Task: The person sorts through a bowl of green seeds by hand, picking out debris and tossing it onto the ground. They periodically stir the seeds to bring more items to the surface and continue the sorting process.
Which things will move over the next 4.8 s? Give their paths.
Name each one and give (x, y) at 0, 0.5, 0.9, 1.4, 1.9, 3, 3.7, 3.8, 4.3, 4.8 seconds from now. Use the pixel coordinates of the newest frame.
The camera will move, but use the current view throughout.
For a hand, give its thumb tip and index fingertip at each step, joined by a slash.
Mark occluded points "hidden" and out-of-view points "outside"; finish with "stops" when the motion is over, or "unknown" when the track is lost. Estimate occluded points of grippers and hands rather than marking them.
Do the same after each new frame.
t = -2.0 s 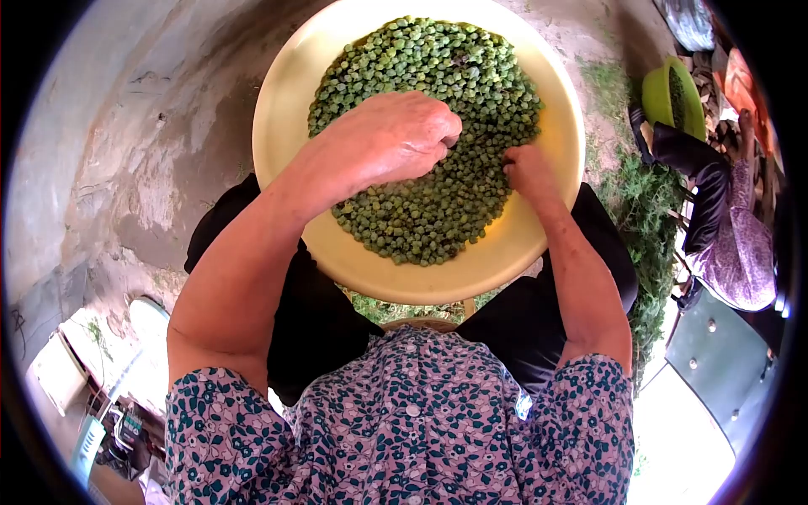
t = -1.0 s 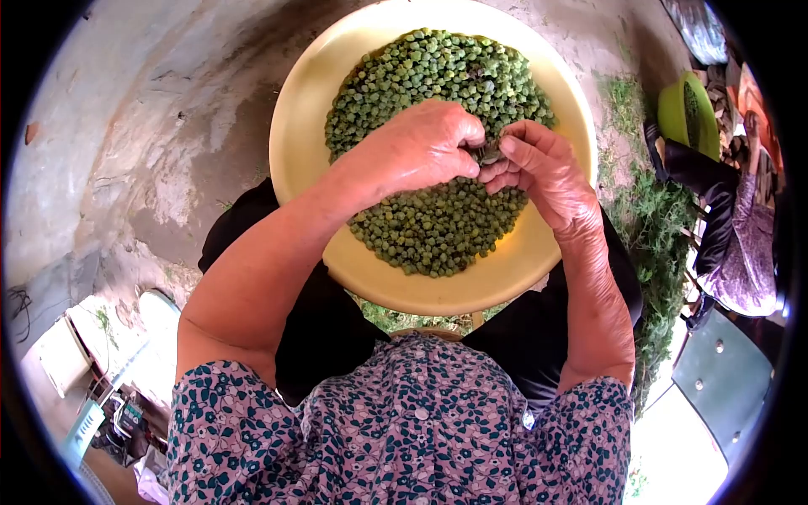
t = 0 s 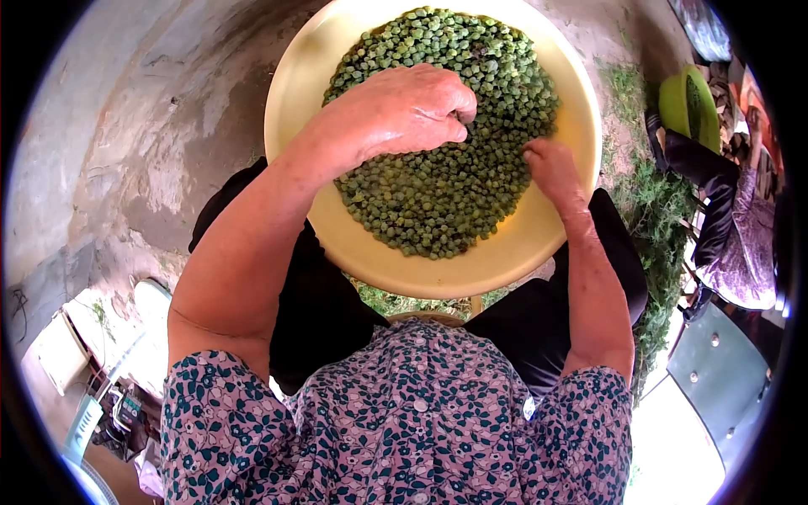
left hand: (458, 134)/(465, 114) (447, 96)/(451, 75) (443, 82)/(443, 62) (443, 88)/(444, 67) (444, 95)/(449, 75) (441, 96)/(432, 79) (444, 107)/(451, 84) (446, 107)/(451, 83) (439, 107)/(445, 82) (398, 125)/(400, 104)
right hand: (528, 148)/(525, 143) (471, 163)/(467, 142) (457, 164)/(458, 133) (434, 171)/(452, 132) (428, 163)/(447, 129) (501, 170)/(513, 147) (405, 215)/(416, 179) (392, 229)/(398, 189) (473, 160)/(478, 146) (506, 165)/(512, 147)

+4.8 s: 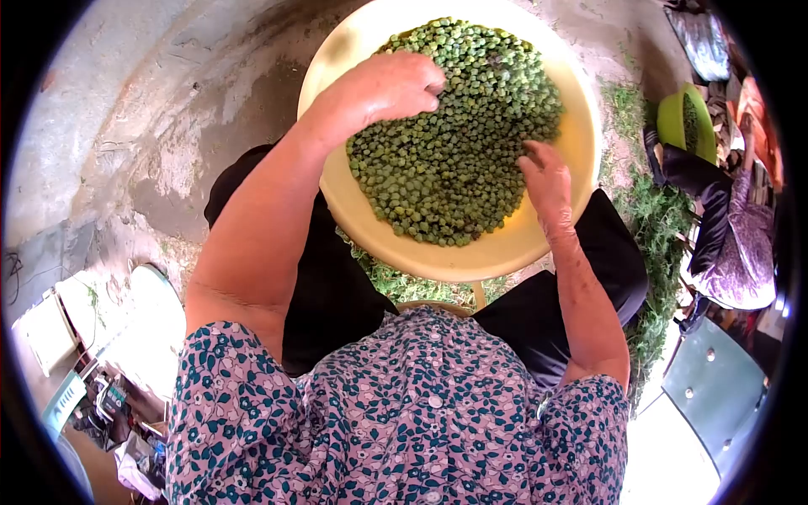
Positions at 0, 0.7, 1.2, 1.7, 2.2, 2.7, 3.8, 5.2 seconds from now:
large yellow plastic basin of green seeds: (449, 134) (456, 104) (455, 98) (449, 133) (445, 144) stops
left hand: (430, 109)/(431, 93) (395, 214)/(398, 204) (401, 197)/(399, 195) (416, 252)/(412, 252) (369, 20)/(370, 8) outside outside (434, 229)/(434, 213)
right hand: (520, 161)/(525, 145) (445, 228)/(444, 215) (453, 209)/(449, 206) (466, 257)/(462, 248) (448, 204)/(446, 188) (432, 135)/(440, 123) (453, 119)/(450, 119) (627, 215)/(630, 205)

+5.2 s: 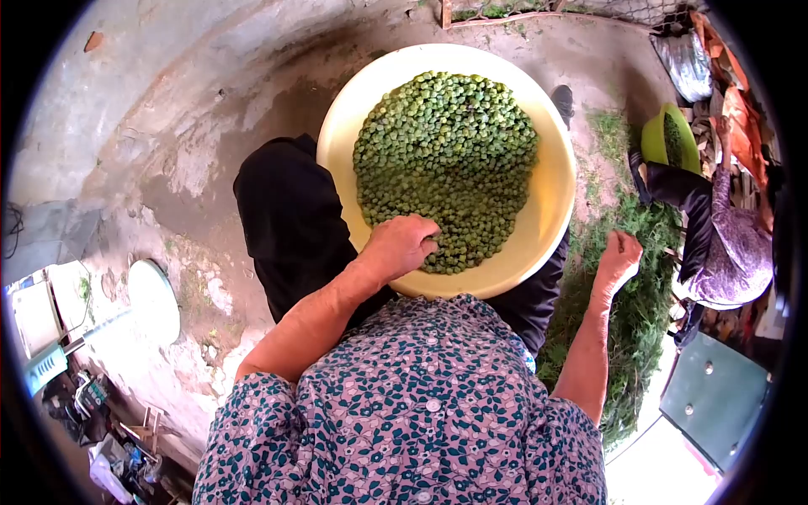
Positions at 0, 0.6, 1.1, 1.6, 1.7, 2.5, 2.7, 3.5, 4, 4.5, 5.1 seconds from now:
small green seed: hidden hidden hidden hidden hidden (446, 195) (447, 196) (443, 217) hidden hidden hidden
left hand: (433, 248)/(434, 234) (453, 258)/(452, 248) (468, 277)/(470, 263) (466, 274)/(463, 261) (466, 273)/(463, 260) (441, 207)/(442, 197) (442, 204)/(442, 195) (442, 225)/(435, 212) (436, 259)/(440, 243) (423, 260)/(422, 251) (431, 234)/(434, 217)
right hand: (613, 236)/(616, 227) (419, 211)/(425, 188) (440, 224)/(438, 206) (456, 168)/(454, 175) (456, 170)/(455, 176) (455, 200)/(447, 200) (453, 205)/(445, 205) (450, 219)/(450, 215) (582, 241)/(582, 235) (555, 220)/(569, 202) (542, 221)/(570, 202)

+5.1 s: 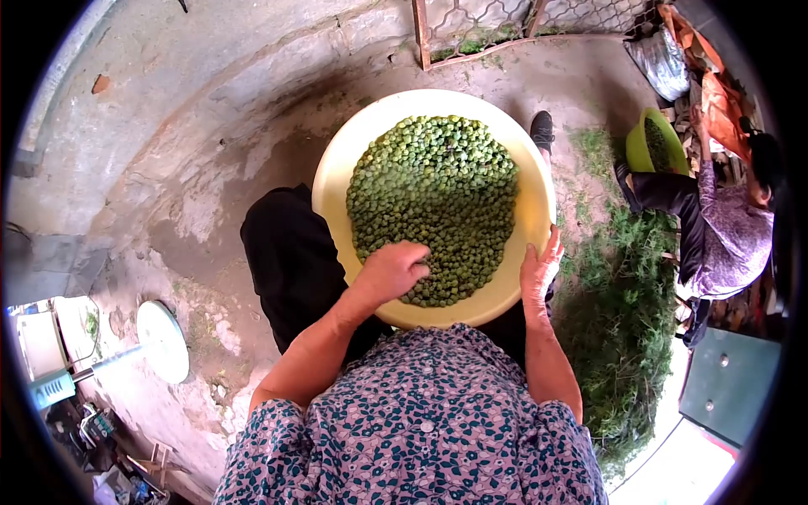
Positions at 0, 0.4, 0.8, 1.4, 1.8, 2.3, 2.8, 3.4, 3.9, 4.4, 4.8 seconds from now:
left hand: (423, 271)/(424, 255) (297, 144)/(306, 136) (257, 132)/(265, 130) (263, 122)/(272, 120) (267, 115)/(277, 113) (270, 116)/(278, 116) (268, 115)/(278, 113) (266, 114)/(276, 112) (272, 108)/(279, 110) (271, 111)/(280, 113) (280, 114)/(287, 113)
right hand: (532, 247)/(557, 225) (533, 247)/(556, 225) (534, 250)/(558, 226) (462, 245)/(465, 228) (443, 237)/(454, 220) (414, 302)/(411, 280) (499, 244)/(508, 236) (493, 239)/(507, 224) (421, 255)/(421, 246) (424, 252)/(422, 249) (406, 264)/(413, 261)

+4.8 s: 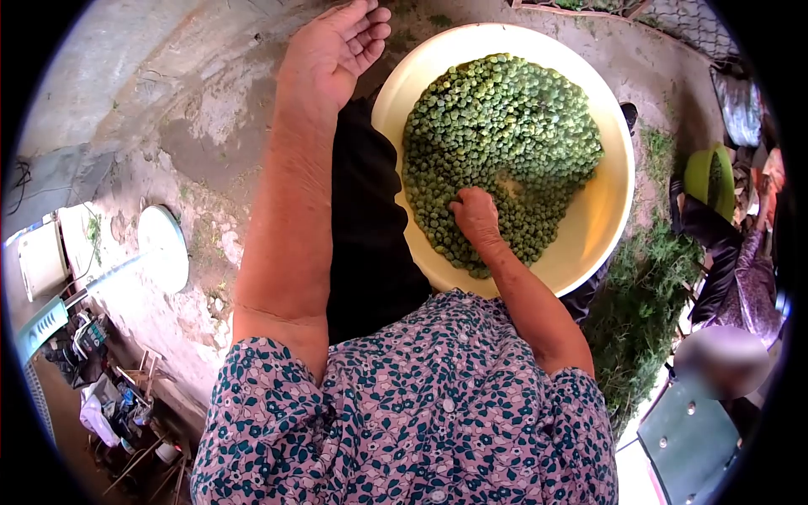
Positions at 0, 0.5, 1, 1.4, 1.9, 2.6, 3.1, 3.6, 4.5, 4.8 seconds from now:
small green seed: hidden (516, 199) (508, 216) hidden hidden hidden hidden hidden hidden hidden
left hand: (360, 4)/(368, 6) (502, 175)/(508, 163) (497, 217)/(501, 204) (475, 249)/(483, 236) (468, 193)/(472, 185) (470, 179)/(473, 173) (458, 170)/(460, 164) (437, 166)/(436, 155) (478, 185)/(464, 157) (506, 243)/(508, 212)
right hand: (452, 204)/(459, 203) (516, 202)/(512, 203) (521, 213)/(518, 211) (623, 252)/(621, 247) (616, 235)/(619, 222) (524, 199)/(546, 191) (443, 243)/(447, 215) (588, 241)/(613, 224) (578, 231)/(614, 218) (578, 231)/(614, 218)

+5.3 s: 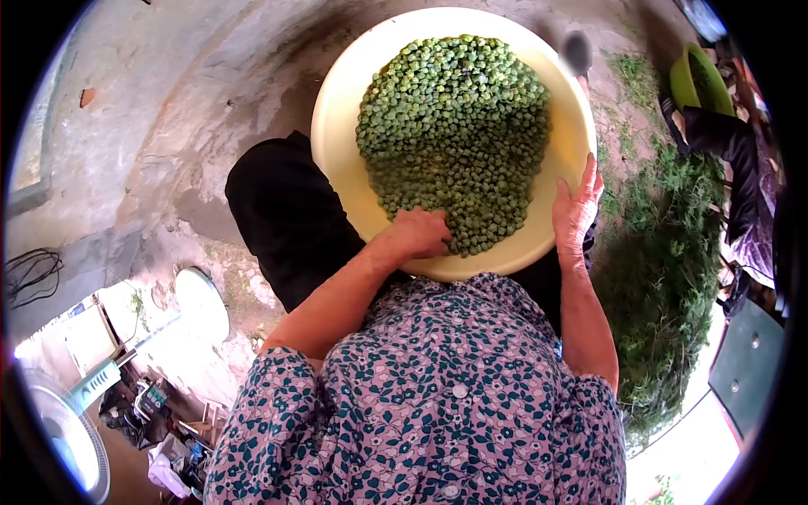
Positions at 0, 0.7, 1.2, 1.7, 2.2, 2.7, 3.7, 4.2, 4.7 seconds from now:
small dark bit of debris: hidden hidden hidden hidden hidden hidden (475, 172) (459, 176) hidden
left hand: (438, 254)/(447, 242) (479, 204)/(480, 197) (484, 206)/(484, 198) (480, 212)/(479, 212) (393, 133)/(389, 125) (259, 77)/(239, 83) (464, 172)/(461, 166) (449, 174)/(448, 177) (240, 64)/(241, 64)
right hand: (564, 182)/(594, 154) (561, 180)/(592, 153) (563, 181)/(593, 155) (486, 218)/(485, 201) (483, 219)/(482, 204) (505, 186)/(505, 177) (477, 178)/(483, 166) (464, 189)/(470, 180) (483, 212)/(477, 199)

